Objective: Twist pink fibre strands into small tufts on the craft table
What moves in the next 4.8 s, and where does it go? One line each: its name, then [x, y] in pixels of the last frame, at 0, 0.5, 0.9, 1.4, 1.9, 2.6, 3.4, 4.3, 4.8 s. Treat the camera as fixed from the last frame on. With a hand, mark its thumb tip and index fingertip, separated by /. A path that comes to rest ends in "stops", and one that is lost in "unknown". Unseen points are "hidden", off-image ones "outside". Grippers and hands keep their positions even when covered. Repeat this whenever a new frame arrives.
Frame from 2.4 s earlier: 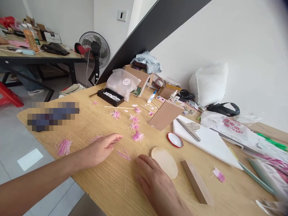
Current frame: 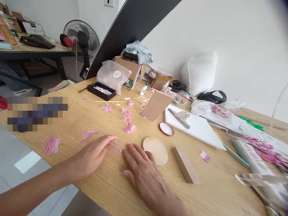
left hand: [104, 146]/[117, 138] [108, 146]/[123, 139] [108, 145]/[121, 139] [112, 144]/[123, 141] [115, 142]/[122, 142] [100, 146]/[111, 136] [101, 148]/[112, 140] [105, 151]/[114, 139] [105, 151]/[114, 139]
right hand: [125, 169]/[122, 152] [131, 163]/[127, 148] [134, 150]/[129, 153] [132, 147]/[127, 150] [147, 150]/[145, 158] [126, 146]/[123, 151] [124, 147]/[122, 150] [128, 161]/[123, 154] [128, 166]/[123, 155]

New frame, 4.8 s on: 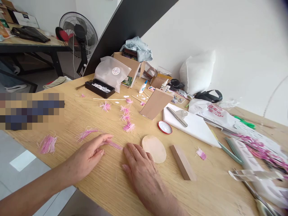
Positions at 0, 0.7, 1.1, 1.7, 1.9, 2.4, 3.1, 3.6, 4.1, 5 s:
left hand: [104, 149]/[113, 138] [103, 151]/[112, 139] [105, 149]/[113, 138] [101, 148]/[110, 139] [101, 149]/[111, 140] [103, 146]/[113, 136] [100, 149]/[111, 138] [101, 177]/[99, 188] [101, 173]/[94, 185] [102, 171]/[94, 183]
right hand: [127, 164]/[122, 153] [128, 165]/[122, 153] [127, 167]/[121, 155] [126, 169]/[119, 151] [126, 165]/[120, 150] [128, 162]/[123, 149] [132, 157]/[126, 148] [116, 135]/[109, 137] [112, 126]/[110, 131] [113, 128]/[111, 133]

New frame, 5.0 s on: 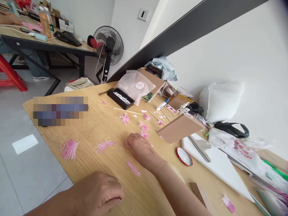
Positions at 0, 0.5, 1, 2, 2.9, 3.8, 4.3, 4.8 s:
thin pinch of pink fibre strands: hidden [113, 143] [109, 144] [122, 136] [152, 180] [175, 211] outside [165, 209]
left hand: [120, 196]/[112, 210] [120, 196]/[113, 210] [120, 196]/[112, 211] [119, 191]/[113, 206] [150, 189]/[152, 185] [174, 208]/[168, 210] [164, 205]/[156, 214] [164, 209]/outside
right hand: [131, 143]/[129, 149] [118, 142]/[117, 147] [115, 143]/[113, 148] [126, 138]/[127, 142] [159, 188]/[163, 198] outside outside [170, 215]/outside

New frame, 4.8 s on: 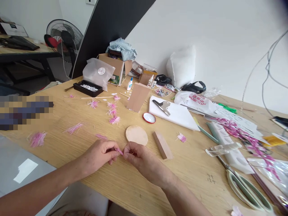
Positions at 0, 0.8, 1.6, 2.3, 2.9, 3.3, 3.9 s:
right hand: [125, 154]/[126, 159] [126, 154]/[127, 159] [129, 160]/[131, 163] [126, 152]/[123, 159] [124, 153]/[123, 159] [131, 152]/[127, 146] [124, 152]/[124, 161]

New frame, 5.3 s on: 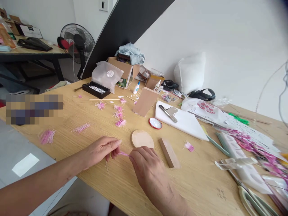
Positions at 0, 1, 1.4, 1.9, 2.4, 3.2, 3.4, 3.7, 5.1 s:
left hand: [122, 142]/[117, 156] [126, 150]/[121, 158] [126, 147]/[122, 158] [125, 155]/[129, 155] [120, 149]/[121, 156] [120, 149]/[122, 156] [119, 149]/[122, 156] [121, 149]/[124, 157] [125, 146]/[129, 154]
right hand: [133, 155]/[130, 163] [131, 154]/[128, 162] [131, 155]/[129, 163] [131, 156]/[128, 164] [138, 154]/[132, 154] [125, 161]/[126, 147] [127, 162]/[127, 147] [130, 156]/[128, 151] [125, 151]/[127, 156]

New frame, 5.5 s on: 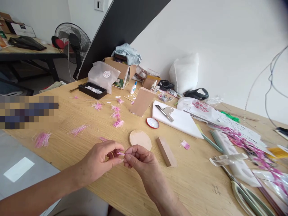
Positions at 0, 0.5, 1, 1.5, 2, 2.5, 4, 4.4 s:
thin pinch of pink fibre strands: [121, 154] [122, 152] [116, 144] [109, 139] hidden hidden hidden hidden
left hand: [119, 157]/[124, 155] [115, 149]/[115, 154] [112, 141]/[112, 145] [89, 131]/[94, 132] [85, 145]/[93, 147] [86, 147]/[93, 148] [94, 140]/[99, 130] [95, 141]/[100, 131]
right hand: [123, 154]/[125, 158] [132, 149]/[130, 150] [119, 143]/[118, 149] [116, 138]/[113, 145] [112, 139]/[111, 145] [113, 140]/[111, 145] [110, 157]/[117, 146] [105, 158]/[115, 146]

